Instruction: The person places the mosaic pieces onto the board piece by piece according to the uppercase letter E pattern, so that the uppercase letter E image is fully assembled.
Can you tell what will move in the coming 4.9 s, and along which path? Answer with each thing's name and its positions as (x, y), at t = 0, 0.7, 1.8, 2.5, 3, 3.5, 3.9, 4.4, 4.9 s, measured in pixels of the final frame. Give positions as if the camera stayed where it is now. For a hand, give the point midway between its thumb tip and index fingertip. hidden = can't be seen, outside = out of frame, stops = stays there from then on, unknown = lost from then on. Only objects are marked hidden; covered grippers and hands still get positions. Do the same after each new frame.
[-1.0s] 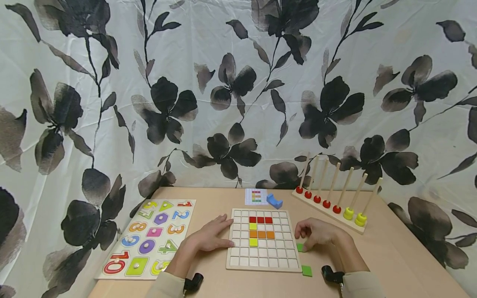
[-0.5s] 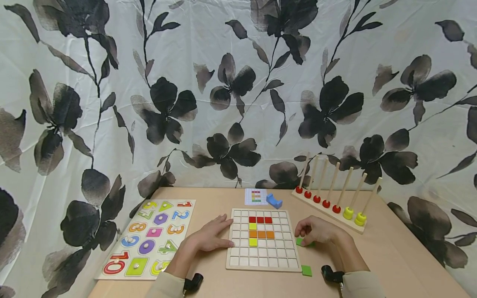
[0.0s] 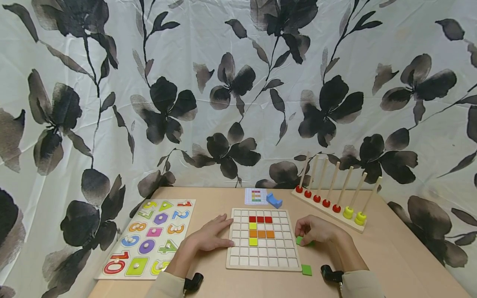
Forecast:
green square mosaic tile: (299, 240) (297, 233) (275, 221) (261, 231) (253, 247) (253, 250) stops
right hand: (297, 242) (293, 229) (275, 223) (259, 234) (252, 249) (252, 254) (252, 254) (255, 249) (270, 237)

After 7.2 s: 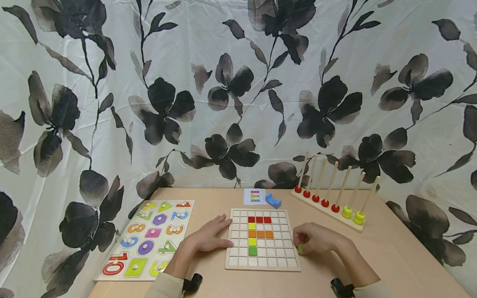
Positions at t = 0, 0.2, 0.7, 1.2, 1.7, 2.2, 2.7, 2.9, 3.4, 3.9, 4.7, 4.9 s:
green square mosaic tile: (300, 248) (299, 241) (284, 223) (271, 220) (266, 228) (263, 243) (263, 250) stops
right hand: (298, 251) (295, 243) (281, 226) (269, 223) (265, 232) (261, 246) (262, 254) (261, 254) (261, 255) (261, 253) (281, 227) (285, 224)

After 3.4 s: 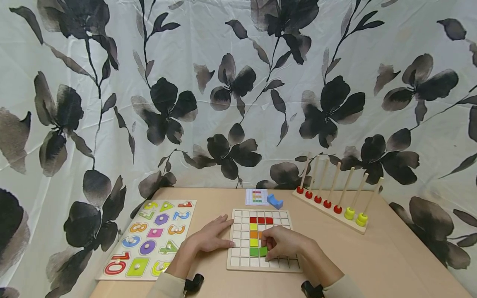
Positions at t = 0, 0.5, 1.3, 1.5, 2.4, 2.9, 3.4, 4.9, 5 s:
green square mosaic tile: (311, 244) (311, 244) (311, 244) (311, 244) (311, 244) (309, 243) (308, 240) (290, 220) (287, 222)
right hand: (263, 256) (262, 254) (283, 227) (287, 225) (300, 238) (306, 247) (305, 243) (290, 222) (287, 224)

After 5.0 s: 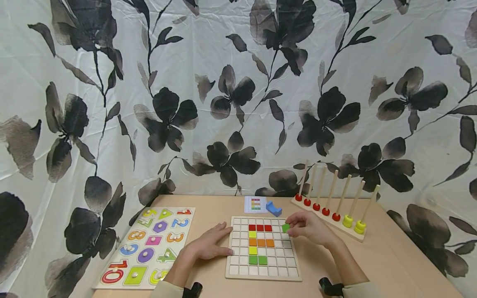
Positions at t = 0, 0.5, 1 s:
green square mosaic tile: (286, 228) (274, 250) hidden
right hand: (286, 230) (273, 251) unknown

